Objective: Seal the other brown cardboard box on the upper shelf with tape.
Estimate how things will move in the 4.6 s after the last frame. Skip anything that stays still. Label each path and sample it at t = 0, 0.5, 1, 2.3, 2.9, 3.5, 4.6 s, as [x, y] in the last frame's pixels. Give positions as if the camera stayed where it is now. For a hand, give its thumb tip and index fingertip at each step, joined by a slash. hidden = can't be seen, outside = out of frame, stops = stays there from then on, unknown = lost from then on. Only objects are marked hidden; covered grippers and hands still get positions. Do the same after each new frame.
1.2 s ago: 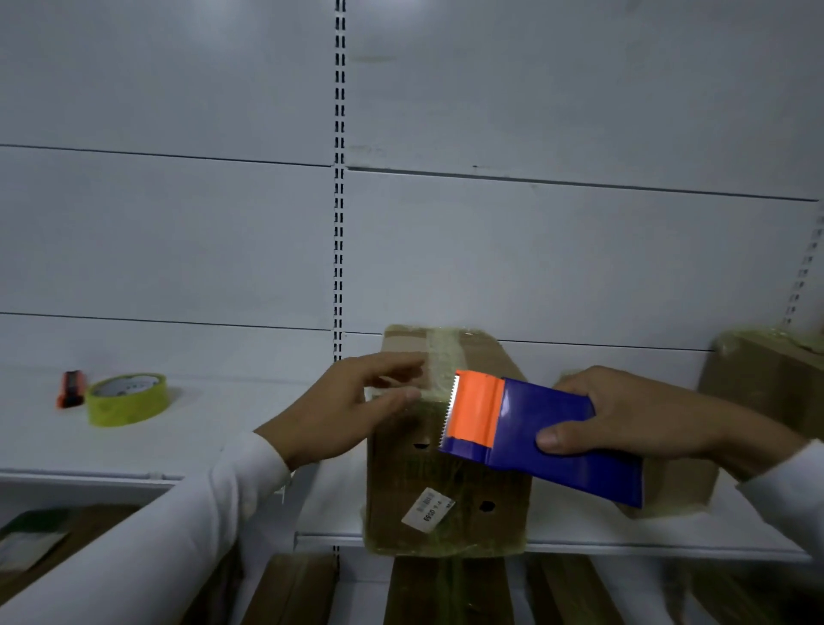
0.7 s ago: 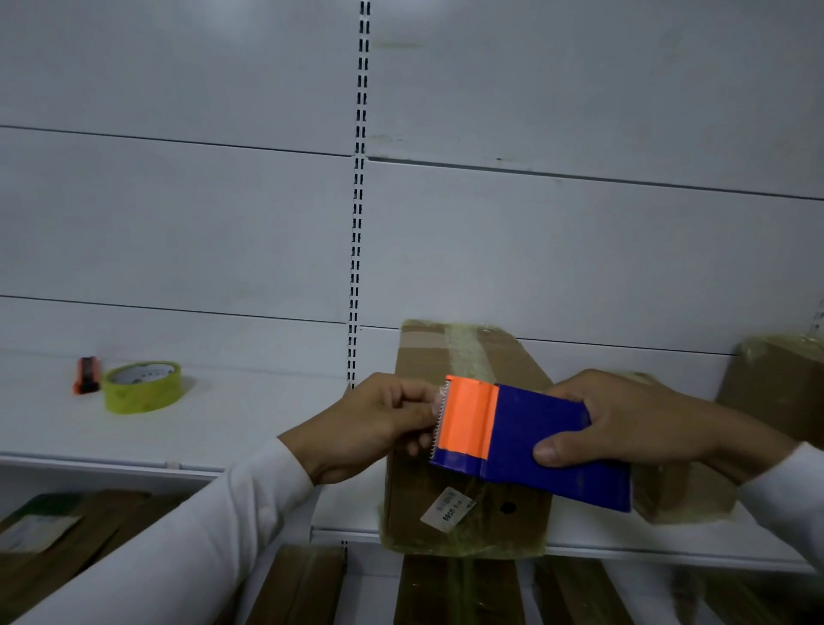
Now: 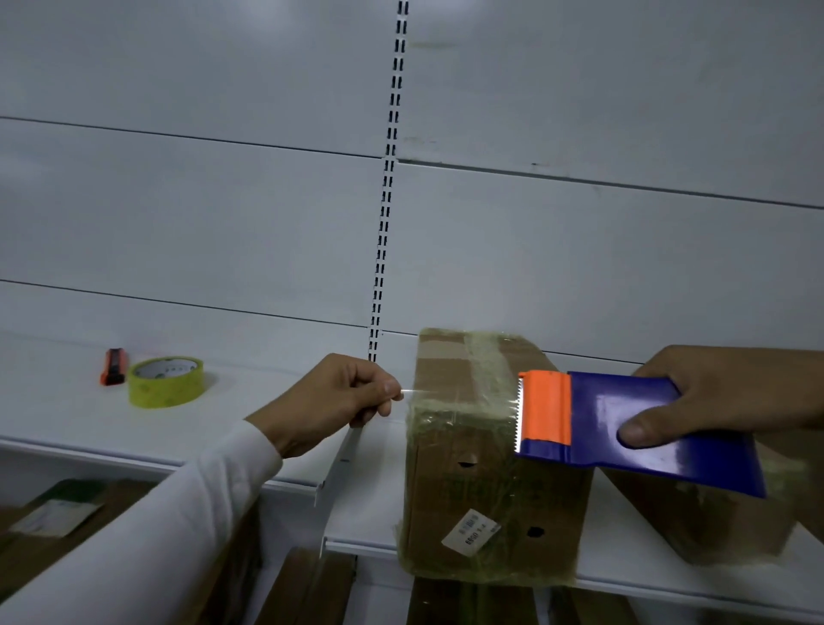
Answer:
blue and orange tape dispenser: [631, 428] [621, 431] [610, 432] [678, 451] [681, 459] [677, 439] [598, 495]
left hand: [397, 384]/[399, 406] [420, 406]/[412, 413] [454, 423]/[452, 382] [545, 436]/[530, 387] [567, 438]/[509, 400] [569, 433]/[547, 409] [568, 442]/[520, 391]
right hand: [619, 422]/[622, 427] [608, 429]/[611, 434] [598, 427]/[602, 437] [668, 449]/[662, 453] [669, 460]/[679, 452] [640, 430]/[689, 420] [578, 483]/[610, 503]

